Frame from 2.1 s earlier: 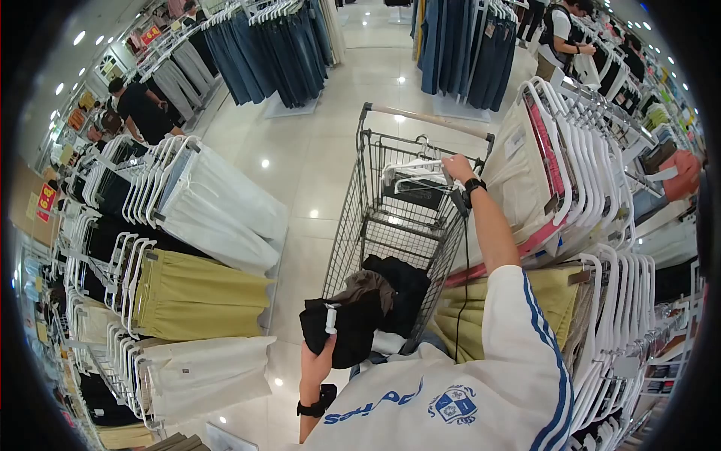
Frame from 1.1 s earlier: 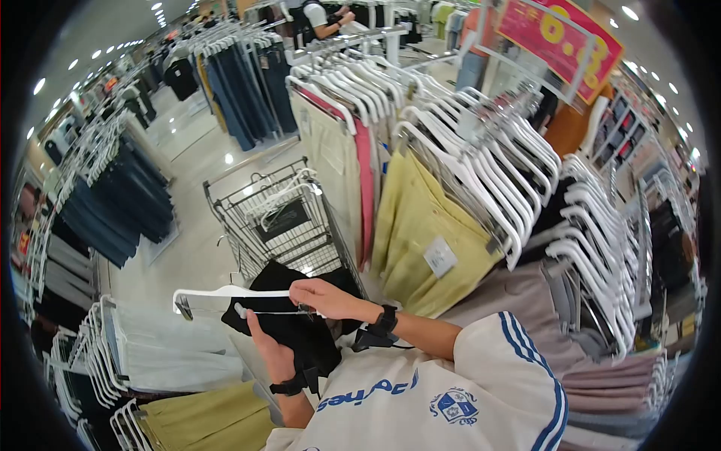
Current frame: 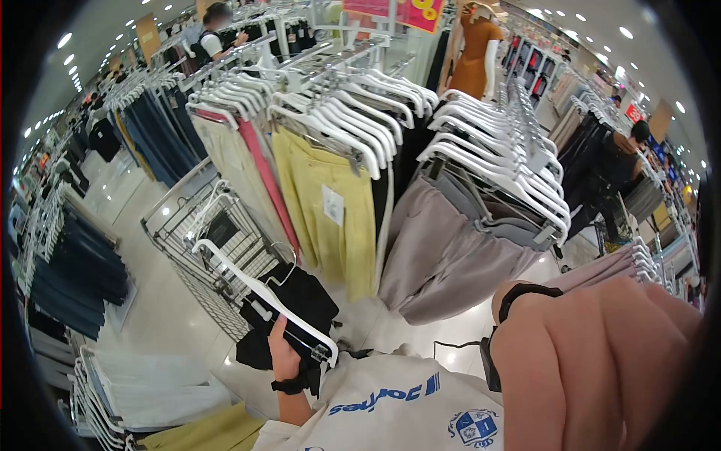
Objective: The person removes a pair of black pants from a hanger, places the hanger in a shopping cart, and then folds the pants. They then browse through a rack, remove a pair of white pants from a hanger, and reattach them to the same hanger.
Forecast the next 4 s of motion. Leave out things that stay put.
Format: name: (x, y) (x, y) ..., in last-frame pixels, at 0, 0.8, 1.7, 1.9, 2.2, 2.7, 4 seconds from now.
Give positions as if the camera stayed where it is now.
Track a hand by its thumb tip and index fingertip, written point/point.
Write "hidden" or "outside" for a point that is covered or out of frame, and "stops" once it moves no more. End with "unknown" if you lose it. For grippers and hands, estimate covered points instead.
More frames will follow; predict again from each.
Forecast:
black pants: (291, 310) (280, 345) (307, 330) (333, 320) (388, 307) (450, 346) (542, 372)
white clip hanger: (270, 297) (307, 290) (321, 274) (339, 258) (431, 249) (530, 267) (578, 358)
left hand: (282, 312)/(290, 308) (325, 320)/(328, 311) (339, 311)/(330, 295) (354, 300)/(342, 280) (425, 293)/(411, 264) (498, 313)/(492, 285) (540, 350)/(555, 337)

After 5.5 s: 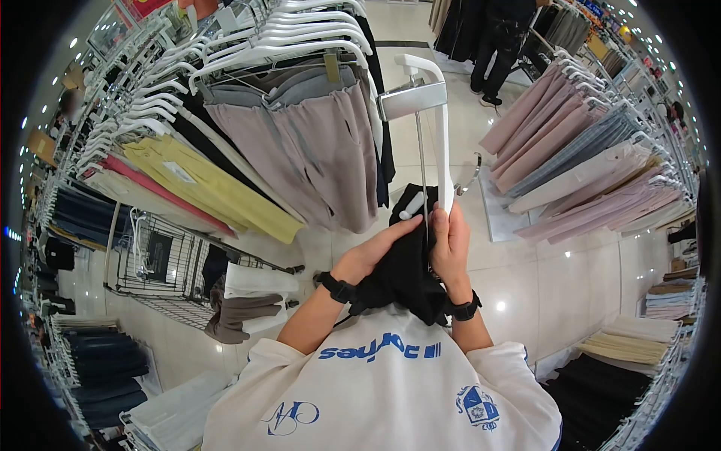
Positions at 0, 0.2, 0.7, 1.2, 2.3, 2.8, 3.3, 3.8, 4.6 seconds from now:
black pants: (406, 265) (400, 260) (408, 281) (452, 253) (378, 221) (253, 232) (175, 247) (142, 246) (158, 245)
white clip hanger: (444, 192) (463, 186) (452, 206) (517, 213) (488, 224) (358, 226) (252, 217) (146, 227) (174, 225)
left hand: (414, 218)/(428, 225) (398, 206)/(424, 219) (417, 251)/(427, 253) (436, 276)/(442, 224) (313, 165)/(319, 177) (265, 218)/(252, 190) (163, 217)/(163, 212) (142, 221)/(143, 214) (158, 220)/(163, 218)
right hand: (440, 210)/(430, 210) (455, 199)/(439, 198) (428, 221)/(445, 231) (493, 210)/(494, 223) (475, 233)/(473, 231) (354, 247)/(352, 254) (259, 241)/(256, 238) (160, 219)/(156, 192) (175, 231)/(181, 222)

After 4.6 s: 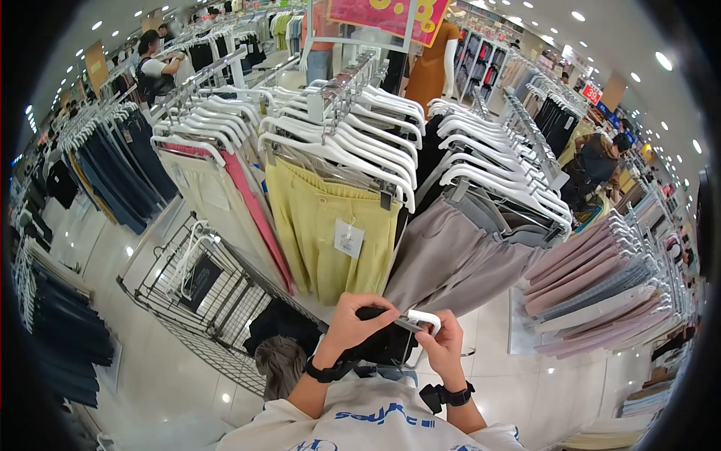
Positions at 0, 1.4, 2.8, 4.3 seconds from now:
black pants: (381, 342) (366, 348) (363, 355) (381, 346)
white clip hanger: (422, 327) (404, 325) (400, 334) (410, 313)
left hand: (396, 315)/(394, 311) (361, 294)/(356, 313) (364, 305)/(358, 324) (396, 320)/(394, 310)
right hand: (415, 332)/(426, 324) (390, 323)/(402, 324) (389, 341)/(405, 336) (412, 308)/(422, 295)

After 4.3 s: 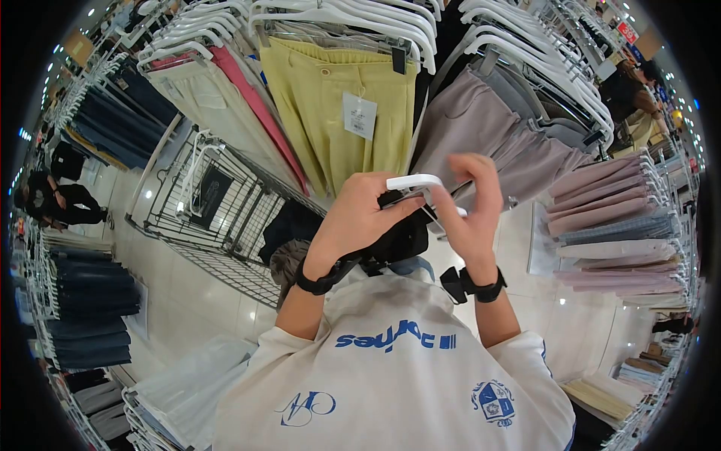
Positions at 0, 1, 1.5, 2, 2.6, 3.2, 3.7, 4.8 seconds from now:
black pants: (397, 237) (360, 250) (358, 222) (392, 219) (421, 204) (409, 249) (440, 215) (415, 229)
white clip hanger: (434, 194) (434, 201) (407, 161) (410, 164) (434, 159) (410, 212) (436, 228) (391, 217)
left hand: (416, 203)/(414, 190) (351, 228)/(341, 195) (267, 201)/(249, 164) (264, 203)/(264, 180) (313, 200)/(310, 188) (413, 243)/(412, 208) (451, 248)/(453, 205) (412, 220)/(418, 207)
right hand: (436, 185)/(448, 168) (392, 273)/(384, 243) (445, 230)/(452, 215) (514, 189)/(504, 171) (458, 186)/(469, 176) (416, 245)/(438, 229) (470, 245)/(471, 211) (437, 219)/(440, 197)

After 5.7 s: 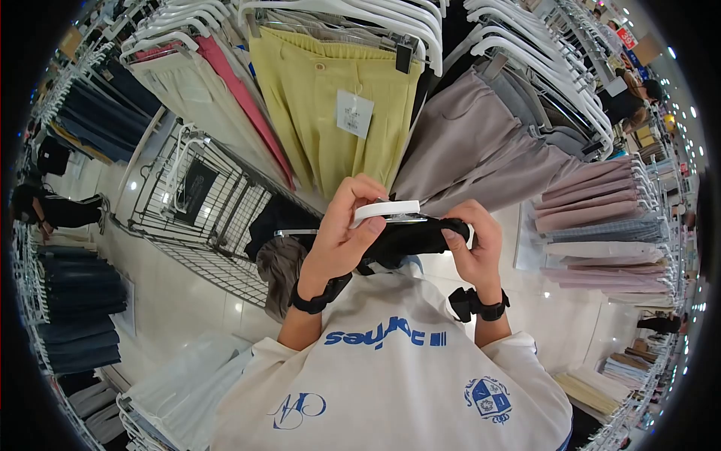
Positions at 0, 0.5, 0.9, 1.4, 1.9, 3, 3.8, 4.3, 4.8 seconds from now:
black pants: (406, 239) (398, 249) (397, 251) (394, 253) (393, 255) (401, 255) (397, 257) (325, 234) (417, 234)
white clip hanger: (377, 212) (378, 217) (375, 223) (372, 224) (376, 227) (376, 228) (383, 228) (339, 217) (360, 197)
left hand: (385, 221)/(382, 202) (390, 230)/(383, 215) (388, 233)/(376, 224) (388, 233)/(373, 226) (392, 237)/(377, 230) (393, 238)/(378, 233) (417, 243)/(399, 229) (435, 249)/(416, 220) (445, 230)/(436, 206)
right hand: (444, 230)/(448, 220) (439, 237)/(441, 227) (434, 240)/(434, 229) (431, 246)/(432, 234) (433, 243)/(434, 231) (431, 249)/(433, 236) (436, 246)/(439, 232) (419, 250)/(423, 227) (460, 210)/(459, 209)

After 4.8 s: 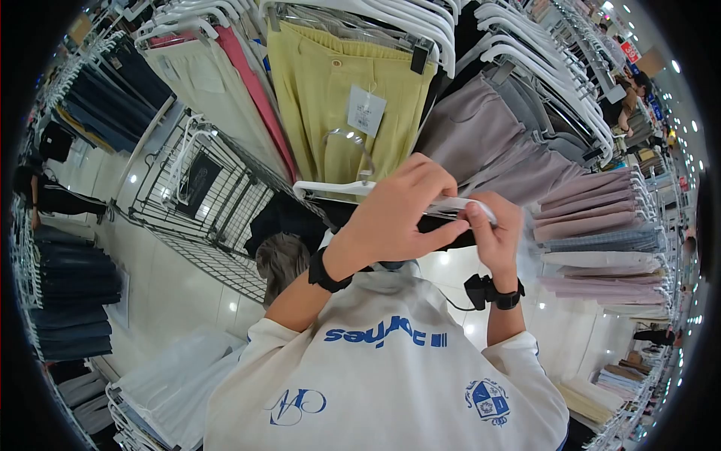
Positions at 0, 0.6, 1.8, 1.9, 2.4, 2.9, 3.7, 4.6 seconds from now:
black pants: (422, 231) (413, 176) (333, 127) (337, 128) (343, 122) stops
white clip hanger: (372, 189) (469, 77) (323, 15) (325, 13) (357, 6) stops
left hand: (455, 221)/(447, 197) (308, 97)/(293, 70) (249, 61)/(252, 65) (251, 63)/(252, 68) (290, 159)/(283, 158) (331, 254)/(322, 246) (327, 257)/(318, 250) (368, 239)/(336, 230)
right hand: (469, 205)/(467, 204) (609, 159)/(584, 153) (442, 38)/(423, 59) (443, 43)/(425, 58) (525, 69)/(501, 27) unknown

